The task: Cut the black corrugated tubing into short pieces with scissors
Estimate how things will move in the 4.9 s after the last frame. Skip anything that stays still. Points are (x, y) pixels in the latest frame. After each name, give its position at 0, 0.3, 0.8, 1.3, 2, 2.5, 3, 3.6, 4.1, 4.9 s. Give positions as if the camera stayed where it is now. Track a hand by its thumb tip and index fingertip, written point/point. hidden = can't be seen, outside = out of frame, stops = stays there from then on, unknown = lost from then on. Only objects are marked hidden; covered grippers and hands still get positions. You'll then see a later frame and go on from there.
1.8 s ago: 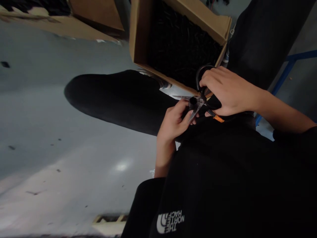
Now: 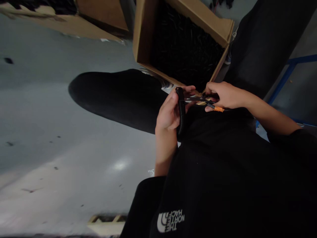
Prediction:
scissors with orange-marked handle: (203, 99) (203, 99) (203, 106) (202, 101) (199, 96) (202, 98) (202, 95) (205, 98) (204, 89) (201, 101)
long black corrugated tube: (182, 109) (182, 107) (195, 110) (188, 100) (184, 98) (179, 98) (180, 98) (183, 97) (179, 99) (177, 110)
left hand: (174, 89)/(187, 93) (179, 95)/(186, 101) (197, 114)/(195, 116) (191, 104)/(185, 108) (190, 97)/(182, 99) (189, 96)/(182, 99) (187, 95)/(177, 99) (191, 95)/(181, 99) (186, 94)/(176, 99) (166, 88)/(179, 95)
right hand: (204, 111)/(207, 98) (203, 111)/(207, 98) (206, 116)/(203, 98) (204, 111)/(206, 95) (195, 109)/(201, 97) (200, 109)/(204, 97) (203, 107)/(204, 93) (195, 107)/(206, 99) (196, 95)/(206, 93) (203, 113)/(205, 100)

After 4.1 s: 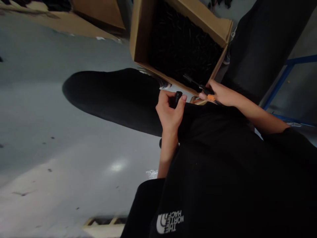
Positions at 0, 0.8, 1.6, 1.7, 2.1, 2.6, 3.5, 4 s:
scissors with orange-marked handle: (203, 89) (200, 101) (200, 99) (201, 97) (202, 101) (200, 102) (198, 97) (202, 98)
long black corrugated tube: (177, 99) (175, 110) (181, 107) (180, 105) (194, 105) (184, 103) (184, 101) (176, 110)
left hand: (185, 94)/(175, 99) (164, 88)/(177, 95) (167, 87)/(183, 92) (176, 93)/(185, 100) (195, 109)/(193, 113) (186, 111)/(186, 113) (188, 98)/(181, 102) (163, 89)/(171, 92)
right hand: (195, 95)/(205, 93) (201, 113)/(204, 100) (201, 109)/(204, 99) (201, 108)/(204, 97) (202, 113)/(197, 94) (198, 113)/(200, 93) (193, 107)/(198, 92) (202, 108)/(203, 95)

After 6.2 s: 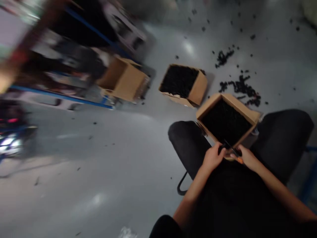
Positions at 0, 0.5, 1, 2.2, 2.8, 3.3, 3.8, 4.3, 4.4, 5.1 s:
scissors with orange-marked handle: (233, 151) (232, 151) (229, 143) hidden (237, 151) (239, 154) (240, 152) (240, 153) (238, 153) (236, 154)
long black corrugated tube: (221, 149) (217, 141) (214, 143) (213, 158) (216, 157) (219, 159) (218, 161) (223, 151) (223, 152) (223, 149)
left hand: (224, 149)/(222, 148) (221, 138)/(218, 141) (216, 130)/(218, 135) (223, 145)/(221, 140) (225, 140)/(223, 136) (229, 141)/(228, 138) (229, 150)/(226, 149) (231, 153)/(227, 152) (231, 153)/(227, 153) (230, 151)/(228, 153)
right hand: (230, 155)/(234, 152) (232, 158)/(234, 152) (230, 152)/(232, 146) unknown

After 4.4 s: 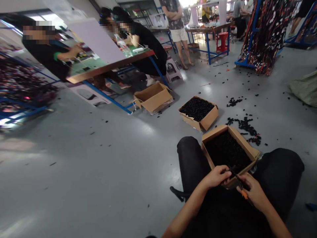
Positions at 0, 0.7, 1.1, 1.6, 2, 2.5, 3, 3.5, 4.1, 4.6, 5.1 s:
scissors with orange-marked handle: (239, 180) (236, 181) (234, 176) (239, 181) (238, 180) (235, 182) (233, 181) (230, 182) (235, 185) (235, 184) (239, 175)
long black corrugated tube: (225, 173) (225, 173) (224, 169) (220, 172) (223, 175) (222, 185) (221, 175) (218, 176) (217, 172) (222, 182) (226, 177)
left hand: (233, 173)/(228, 177) (231, 175)/(228, 178) (229, 173)/(228, 173) (224, 161)/(223, 163) (227, 162)/(228, 165) (232, 178)/(228, 184) (230, 174)/(224, 176) (225, 177)/(220, 176) (224, 172)/(218, 172) (229, 166)/(226, 172) (234, 168)/(231, 175)
right hand: (236, 186)/(235, 180) (234, 186)/(234, 180) (232, 185)/(233, 177) (236, 188)/(236, 179) (235, 188)/(234, 179) (234, 192)/(233, 180) (230, 189)/(231, 179) (227, 189)/(229, 181) (229, 190)/(232, 183) (233, 192)/(233, 184) (237, 183)/(237, 175)

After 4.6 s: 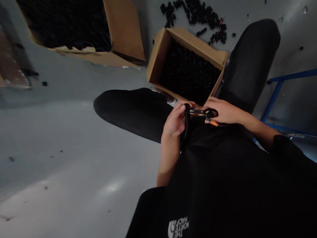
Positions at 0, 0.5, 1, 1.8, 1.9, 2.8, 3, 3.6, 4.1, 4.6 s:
scissors with orange-marked handle: (204, 113) (204, 103) (202, 102) (203, 108) (202, 108) (204, 105) (203, 105) stops
long black corrugated tube: (187, 122) (188, 116) (184, 107) (183, 119) (185, 118) (189, 118) (189, 119) (184, 109) (181, 113) (186, 116)
left hand: (187, 102)/(189, 108) (193, 102)/(196, 108) (190, 104)/(186, 105) (182, 99)/(184, 104) (185, 99)/(187, 104) (188, 103)/(196, 109) (192, 106)/(195, 111) (192, 105)/(187, 106) (180, 100)/(180, 103) (184, 102)/(190, 107)
right hand: (204, 122)/(202, 114) (205, 113)/(203, 104) (199, 115)/(199, 103) (204, 119)/(201, 109) (203, 119)/(200, 110) (206, 116)/(205, 106) (204, 117)/(202, 106) (200, 117)/(200, 107) (205, 118)/(203, 108) (202, 117)/(202, 107)

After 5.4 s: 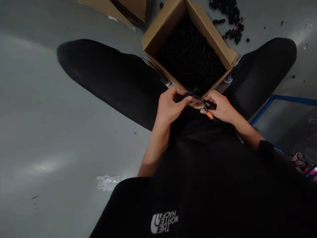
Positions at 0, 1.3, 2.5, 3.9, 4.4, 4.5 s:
scissors with orange-marked handle: (202, 100) (207, 101) (206, 104) stops
long black corrugated tube: (181, 98) (190, 113) (186, 99) (188, 117) (185, 116) (185, 115)
left hand: (197, 98)/(185, 98) (199, 98)/(195, 104) (194, 101)/(188, 100) (201, 102)/(198, 108) (195, 103)/(197, 107) (196, 101)/(196, 105)

